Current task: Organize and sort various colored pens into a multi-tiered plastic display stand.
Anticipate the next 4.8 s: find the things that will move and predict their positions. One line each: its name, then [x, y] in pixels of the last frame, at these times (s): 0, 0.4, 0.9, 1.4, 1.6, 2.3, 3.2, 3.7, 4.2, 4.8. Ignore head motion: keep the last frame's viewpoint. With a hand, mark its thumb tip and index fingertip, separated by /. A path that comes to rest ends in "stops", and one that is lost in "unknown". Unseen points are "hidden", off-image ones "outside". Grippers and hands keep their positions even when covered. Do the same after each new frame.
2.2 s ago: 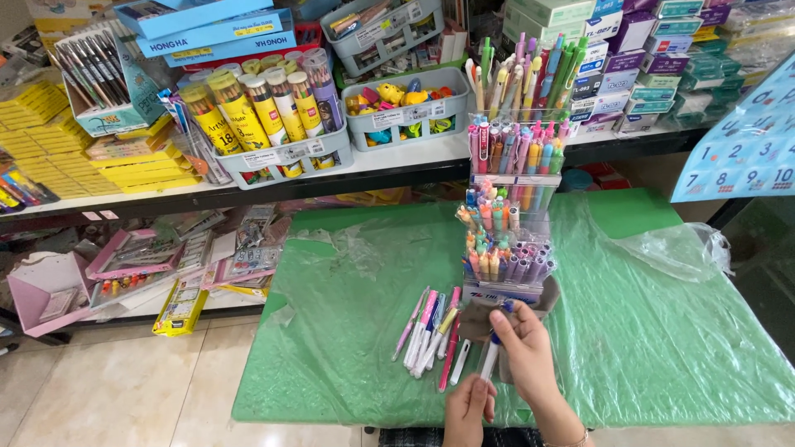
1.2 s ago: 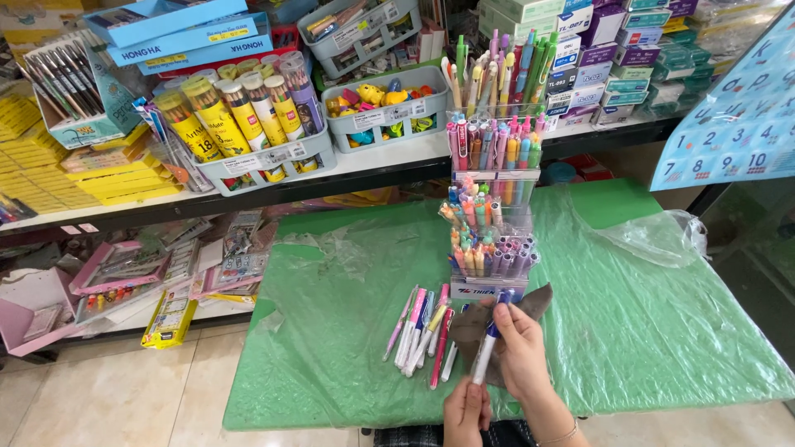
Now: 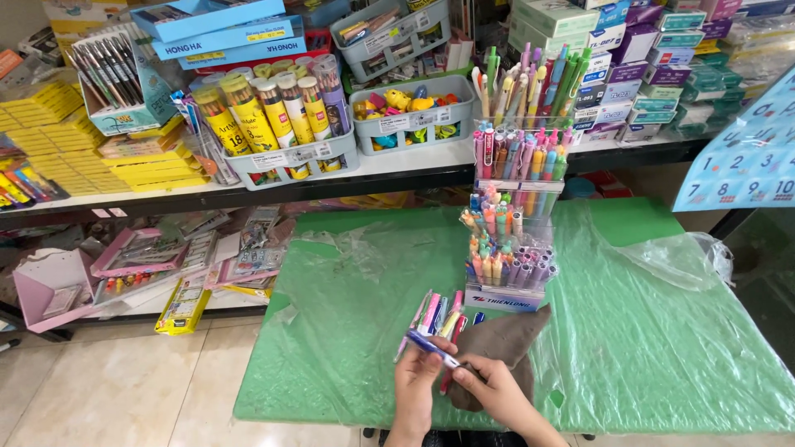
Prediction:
brown cloth: [499, 348] [500, 358] [540, 320] [554, 284] [552, 338] [527, 344] [517, 341] [519, 336] [512, 338] [499, 340]
white pen with patterned blue cap: [434, 349] [409, 316] [421, 317] [433, 319] stops
cream patterned pen: hidden hidden hidden [541, 250] [525, 288] [497, 315] [499, 315] [500, 322] [495, 327] [512, 339]
left hand: [436, 354]/[442, 343] [419, 321]/[418, 312] [456, 309]/[438, 288] [515, 281]/[489, 238] [503, 313]/[517, 317] [491, 342]/[495, 345] [495, 344]/[499, 347] [494, 352]/[499, 350] [494, 356]/[496, 350] [502, 373]/[512, 375]
right hand: [455, 373]/[451, 377] [520, 340]/[509, 344] [511, 224]/[529, 205] [574, 235]/[576, 230] [550, 270]/[539, 261] [547, 288]/[532, 265] [540, 304]/[519, 316] [539, 306]/[533, 291] [514, 309]/[524, 296] [526, 304]/[532, 282]

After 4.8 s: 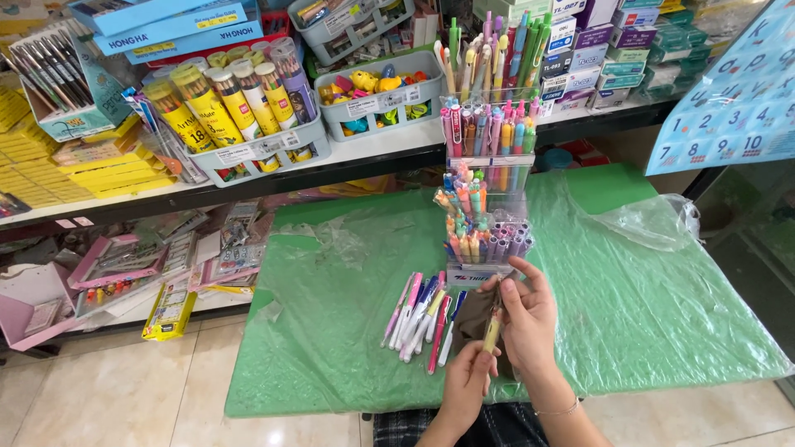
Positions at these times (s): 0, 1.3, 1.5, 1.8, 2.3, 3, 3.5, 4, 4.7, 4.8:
brown cloth: [479, 323] [495, 318] [485, 327] [482, 334] [512, 317] [538, 308] stops
white pen with patterned blue cap: [420, 308] [420, 308] [420, 308] [420, 308] [420, 308] hidden hidden hidden [424, 282] [442, 278]
cream patterned pen: [496, 319] [461, 308] [442, 300] [431, 286] [394, 312] [502, 275] [527, 175] [521, 195] [530, 184] [530, 184]
left hand: [488, 353]/[499, 354] [466, 321]/[461, 290] [442, 296]/[447, 284] [403, 277]/[407, 268] [409, 274]/[408, 270] [473, 310]/[471, 298] [477, 246]/[477, 244] [439, 323]/[429, 300] [421, 295]/[412, 284] [438, 288]/[436, 280]
right hand: [506, 283]/[511, 261] [470, 331]/[477, 286] [470, 328]/[469, 294] [484, 315]/[476, 297] [531, 281]/[546, 261] [535, 255]/[530, 247] [543, 155]/[548, 145] [521, 182]/[537, 179] [475, 270]/[476, 258] [463, 280]/[457, 263]

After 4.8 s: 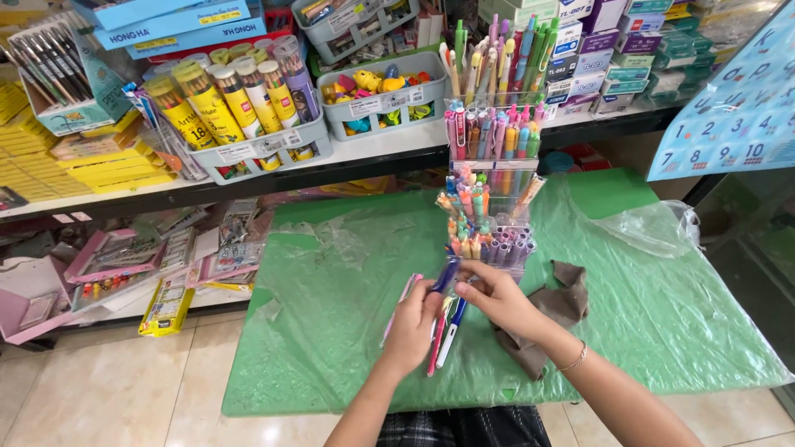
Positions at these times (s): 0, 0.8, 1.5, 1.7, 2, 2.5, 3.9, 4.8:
white pen with patterned blue cap: [439, 287] [534, 181] [513, 200] stops
white pen with yellow cap: hidden hidden [468, 270] [493, 246] [539, 169] [524, 199] [496, 210] [496, 210]
white pen with pink cap: [405, 309] [405, 309] [405, 309] [405, 309] [408, 305] [411, 299] [541, 153] [502, 194]
white pen with dark blue cap: hidden hidden hidden [414, 309] [414, 309] [414, 309] [414, 309] [413, 284]
left hand: [434, 295]/[432, 286] [456, 286]/[453, 286] [463, 276]/[464, 268] [480, 274]/[486, 266] [440, 297]/[439, 290] [418, 318]/[405, 303] [420, 321]/[403, 298] [415, 299]/[405, 287]
right hand: [460, 287]/[454, 269] [539, 167]/[558, 142] [488, 264]/[479, 237] [511, 234]/[511, 210] [558, 144]/[577, 119] [520, 196]/[527, 189] [557, 135]/[587, 129] [464, 267]/[460, 245]

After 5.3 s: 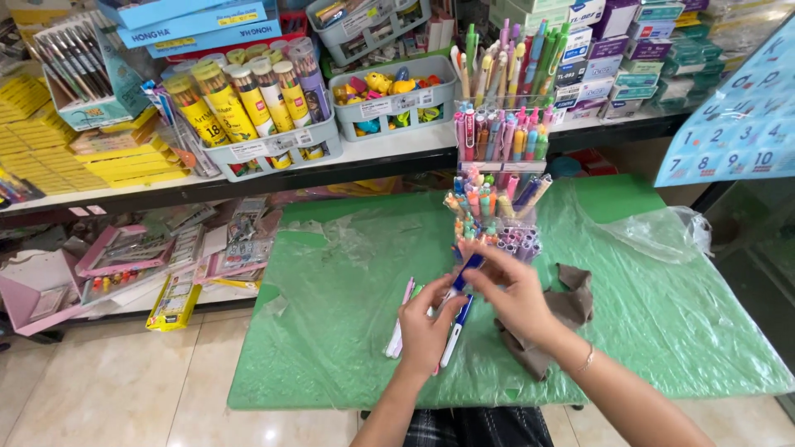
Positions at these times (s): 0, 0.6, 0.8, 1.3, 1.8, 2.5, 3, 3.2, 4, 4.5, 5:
white pen with dark blue cap: [461, 279] [528, 200] stops
white pen with green cap: hidden [418, 308] [419, 306] [454, 293] [525, 175] [524, 207] [514, 206] [514, 206] hidden hidden hidden
pen with light pink cap: hidden hidden hidden hidden hidden [418, 313] [436, 285] [447, 282] [516, 197] stops
slim lilac pen: [400, 318] [400, 318] [400, 318] [400, 318] [400, 318] hidden hidden hidden [418, 307] [440, 290] [576, 161]
left hand: [465, 296]/[454, 274] [422, 319]/[408, 308] [425, 313]/[409, 307] [465, 305]/[448, 284] [428, 312]/[416, 293] [425, 323]/[410, 316] [441, 291]/[436, 282] [447, 296]/[440, 282] [427, 319]/[410, 314] [443, 297]/[435, 282] [436, 316]/[419, 310]
right hand: [468, 277]/[467, 245] [531, 190]/[532, 183] [541, 199]/[546, 181] [466, 286]/[463, 262] [540, 148]/[548, 129] [507, 211]/[509, 198] [448, 287]/[444, 260] [457, 282]/[459, 247] [526, 185]/[524, 163] [482, 264]/[479, 238] [602, 153]/[614, 128]

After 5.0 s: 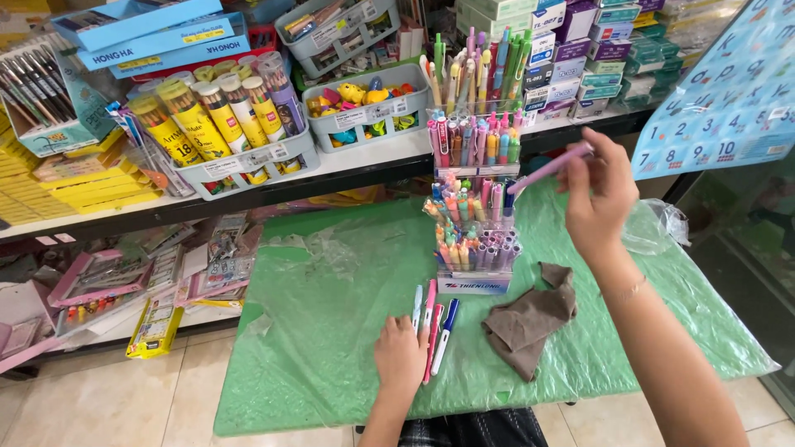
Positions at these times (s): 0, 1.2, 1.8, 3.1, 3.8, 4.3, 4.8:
slim lilac pen: [550, 168] [507, 214] stops
white pen with light blue cap: [416, 310] [445, 305] [497, 180] [490, 211] [490, 211] hidden hidden
white pen with bright pink cap: [429, 309] [429, 309] [429, 309] [470, 313] [495, 169] [480, 189] [482, 208]
left hand: [425, 327]/[408, 321] [439, 341]/[441, 342] [434, 339]/[419, 334] [456, 345]/[455, 334] [444, 355]/[428, 342] [442, 353]/[429, 349] [446, 359]/[431, 352]
right hand: [575, 158]/[586, 134] [447, 303]/[448, 260] [508, 167]/[525, 138] [479, 303]/[480, 269] [499, 151]/[507, 134] [485, 178]/[477, 159] [484, 199]/[495, 187]

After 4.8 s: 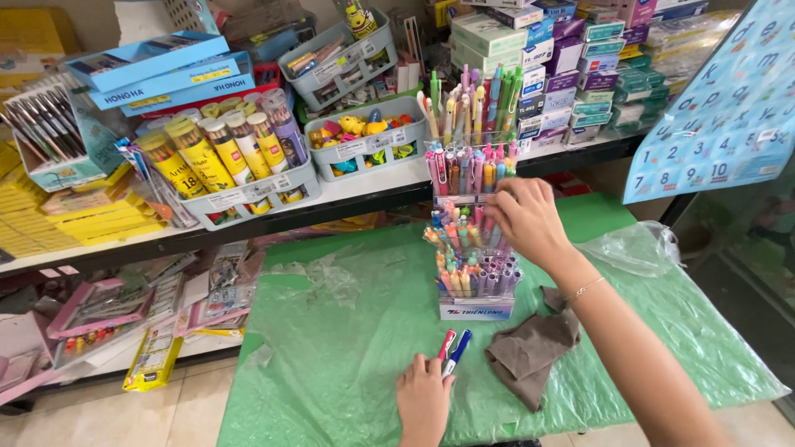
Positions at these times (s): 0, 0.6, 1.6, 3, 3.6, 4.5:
white pen with blue cap: [455, 355] [437, 351] [509, 212] hidden hidden hidden
red pen: [445, 349] [445, 349] [445, 355] [484, 208] [473, 225] [480, 212]
left hand: [452, 376]/[437, 370] [435, 373]/[428, 373] [443, 371]/[435, 363] [449, 372]/[455, 366] [455, 376]/[462, 371] [452, 366]/[460, 362]
right hand: [485, 216]/[495, 205] [521, 290]/[532, 272] [490, 203]/[501, 188] [482, 210]/[483, 175] [465, 200]/[463, 176] [476, 197]/[479, 180]

